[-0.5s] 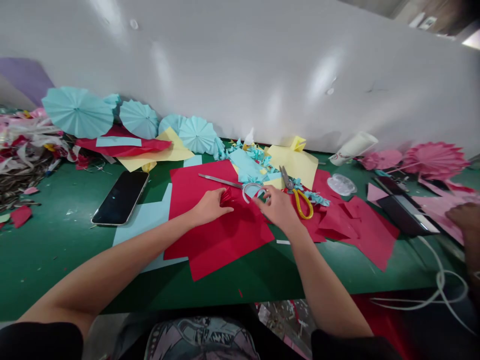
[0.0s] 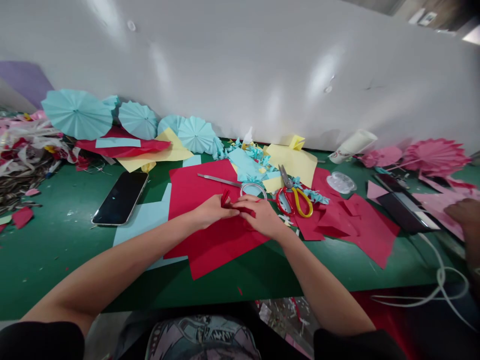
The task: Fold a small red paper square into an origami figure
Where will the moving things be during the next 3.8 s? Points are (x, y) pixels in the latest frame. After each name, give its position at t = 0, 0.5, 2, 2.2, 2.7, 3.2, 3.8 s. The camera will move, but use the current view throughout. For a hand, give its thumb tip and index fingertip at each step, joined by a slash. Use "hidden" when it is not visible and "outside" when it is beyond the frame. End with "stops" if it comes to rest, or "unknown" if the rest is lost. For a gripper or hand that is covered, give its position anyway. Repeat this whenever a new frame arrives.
small folded red paper piece: (235, 205) (295, 180) (288, 182) stops
red paper square: (206, 230) (206, 230) (202, 215) (202, 221) (211, 224) (208, 230) (209, 238)
left hand: (241, 212)/(231, 210) (229, 192)/(229, 196) (195, 194)/(190, 178) (196, 203)/(191, 183) (205, 186)/(205, 182) (195, 193)/(201, 189) (205, 223)/(209, 205)
right hand: (241, 212)/(231, 209) (294, 183)/(302, 173) (226, 197)/(230, 185) (218, 206)/(216, 192) (231, 192)/(232, 186) (231, 206)/(220, 200) (222, 227)/(212, 223)

